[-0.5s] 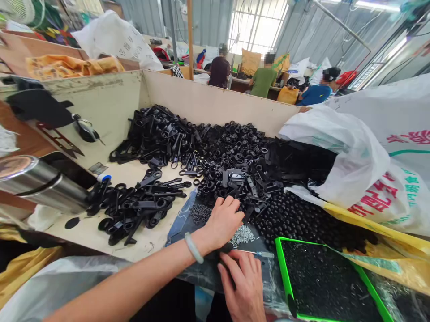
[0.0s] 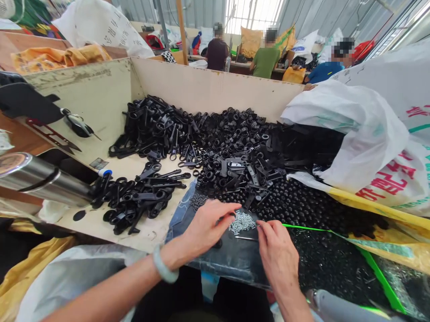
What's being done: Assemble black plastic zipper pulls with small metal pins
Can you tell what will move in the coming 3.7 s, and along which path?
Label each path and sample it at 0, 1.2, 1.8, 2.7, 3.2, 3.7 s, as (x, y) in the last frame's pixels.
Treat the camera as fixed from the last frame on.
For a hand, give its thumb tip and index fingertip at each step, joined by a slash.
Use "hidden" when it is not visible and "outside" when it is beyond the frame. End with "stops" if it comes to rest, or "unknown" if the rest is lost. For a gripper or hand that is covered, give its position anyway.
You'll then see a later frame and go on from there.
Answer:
grey electric screwdriver: (349, 310) hidden hidden hidden hidden (289, 262)
left hand: (233, 218)/(240, 212) (217, 246)/(223, 241) (218, 251)/(223, 245) (219, 249)/(221, 248) (220, 250)/(221, 251) (219, 250)/(219, 253)
right hand: (261, 227)/(258, 224) (232, 248)/(224, 247) (226, 249)/(224, 246) (221, 246)/(216, 229) unknown

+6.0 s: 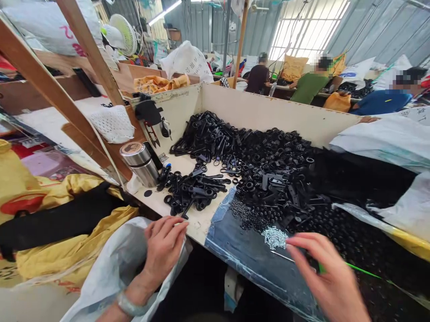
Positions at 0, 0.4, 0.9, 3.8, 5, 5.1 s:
black plastic pull with ring end: hidden hidden hidden (218, 198) (238, 241) (239, 242)
left hand: (181, 229)/(188, 225) (236, 224)/(241, 228) (240, 232)/(241, 236) (224, 199)/(226, 195) (241, 251)/(239, 232) (241, 253)/(240, 233)
right hand: (289, 255)/(292, 249) (247, 230)/(245, 234) (248, 225)/(245, 228) (250, 242)/(249, 237) (247, 251)/(240, 248) (247, 252)/(240, 249)

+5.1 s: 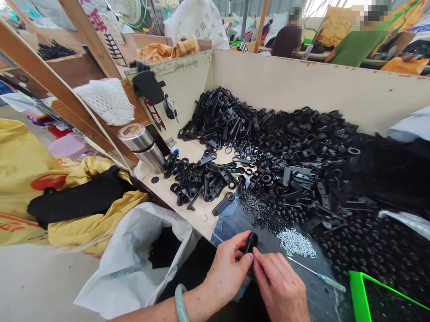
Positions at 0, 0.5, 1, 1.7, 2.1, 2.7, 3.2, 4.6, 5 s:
left hand: (252, 257)/(251, 232) (251, 257)/(251, 233) (253, 257)/(251, 233) (251, 257)/(250, 233) (250, 258)/(252, 231) (251, 257)/(253, 229) (250, 266)/(252, 231) (257, 241)/(252, 227) (253, 244)/(254, 233)
right hand: (260, 261)/(251, 255) (260, 264)/(250, 251) (257, 264)/(250, 253) (259, 267)/(251, 256) (256, 259)/(251, 254) (261, 248)/(253, 252) (257, 254)/(250, 259) (305, 267)/(298, 254) (265, 282)/(249, 271)

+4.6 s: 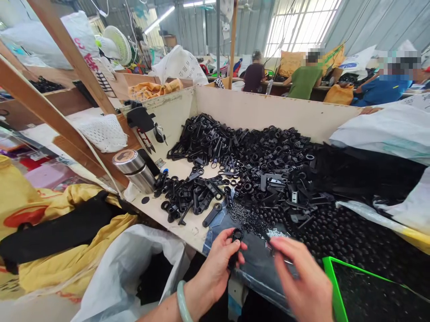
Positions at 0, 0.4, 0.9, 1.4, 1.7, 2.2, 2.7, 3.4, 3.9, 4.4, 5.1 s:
black plastic pull with ring end: (235, 248) (237, 248) (239, 249) (240, 250) (240, 248) (239, 247) (231, 257) (248, 251) (248, 250) (245, 254) (236, 250)
left hand: (242, 241)/(238, 231) (237, 244)/(238, 235) (240, 244)/(241, 240) (244, 243)/(243, 241) (246, 245)/(243, 240) (244, 244)/(246, 237) (239, 271)/(236, 261) (242, 268)/(244, 245) (247, 269)/(250, 275) (240, 272)/(241, 251) (222, 232)/(222, 228)
right hand: (278, 254)/(272, 244) (250, 276)/(236, 267) (252, 280)/(238, 268) (253, 287)/(242, 271) (253, 285)/(240, 270) (239, 262)/(236, 260) (236, 279)/(237, 283) (242, 259)/(238, 246) (244, 258)/(241, 238) (238, 252)/(230, 246) (238, 258)/(237, 243)

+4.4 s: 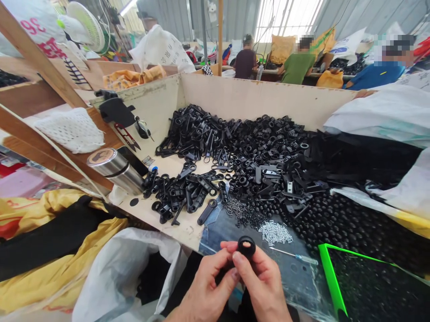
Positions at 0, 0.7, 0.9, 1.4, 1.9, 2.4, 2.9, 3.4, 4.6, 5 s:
black plastic pull with ring end: (242, 251) (233, 245) (246, 246) (253, 250) (256, 250) (257, 249) (257, 249) hidden hidden hidden
grey electric screwdriver: hidden outside outside hidden hidden hidden hidden hidden hidden (417, 301)
left hand: (237, 270)/(238, 247) (217, 230)/(217, 225) (243, 248)/(249, 240) (251, 250)/(258, 247) (256, 250)/(259, 248) (254, 250)/(258, 246) (255, 251)/(259, 244) (263, 253)/(264, 249) stops
right hand: (235, 252)/(226, 244) (235, 253)/(233, 238) (267, 229)/(264, 224) (287, 217)/(285, 221) (267, 250)/(262, 245) (259, 252)/(258, 251) (268, 240)/(266, 234) (265, 236)/(261, 235) unknown

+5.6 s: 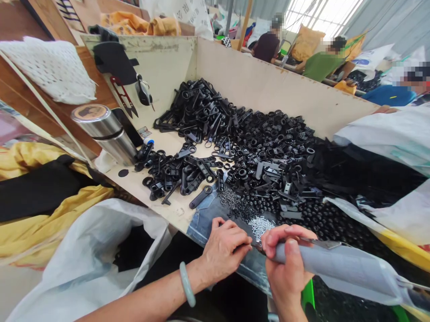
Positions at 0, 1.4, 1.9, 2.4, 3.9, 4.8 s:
black plastic pull with ring end: hidden (246, 241) (142, 249) hidden hidden hidden
left hand: (250, 246)/(251, 247) (252, 248)/(248, 245) (140, 251)/(148, 242) (208, 222)/(215, 221) (225, 212)/(223, 219) (228, 228)/(227, 236)

